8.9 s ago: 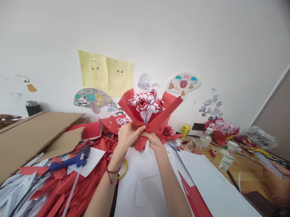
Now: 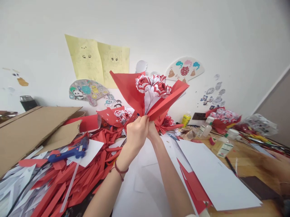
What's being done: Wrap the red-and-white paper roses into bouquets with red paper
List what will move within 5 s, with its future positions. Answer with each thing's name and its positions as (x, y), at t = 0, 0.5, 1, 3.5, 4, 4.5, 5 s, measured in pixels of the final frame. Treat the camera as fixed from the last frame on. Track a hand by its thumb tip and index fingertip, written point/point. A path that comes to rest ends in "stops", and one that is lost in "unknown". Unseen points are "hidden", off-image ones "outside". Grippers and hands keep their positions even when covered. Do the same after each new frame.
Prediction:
paper rose bouquet in red wrapping paper: (150, 99) (147, 96) (142, 99) (158, 94) (154, 95) (151, 98) (151, 97)
left hand: (146, 118)/(147, 118) (144, 119)/(142, 123) (139, 119)/(139, 123) (148, 115)/(143, 116) (145, 113)/(144, 118) (140, 110)/(137, 116) (141, 113)/(141, 120)
right hand: (144, 115)/(147, 118) (141, 119)/(146, 119) (138, 123)/(142, 119) (145, 116)/(146, 115) (140, 121)/(142, 116) stops

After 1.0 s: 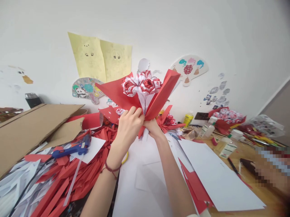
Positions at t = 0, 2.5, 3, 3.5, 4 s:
paper rose bouquet in red wrapping paper: (144, 98) (160, 93) (156, 93) (153, 96) (153, 95)
left hand: (141, 117)/(141, 121) (151, 113)/(146, 114) (148, 111)/(147, 116) (142, 108)/(139, 114) (144, 111)/(143, 118)
right hand: (140, 121)/(144, 118) (147, 114)/(149, 113) (142, 120)/(144, 115) stops

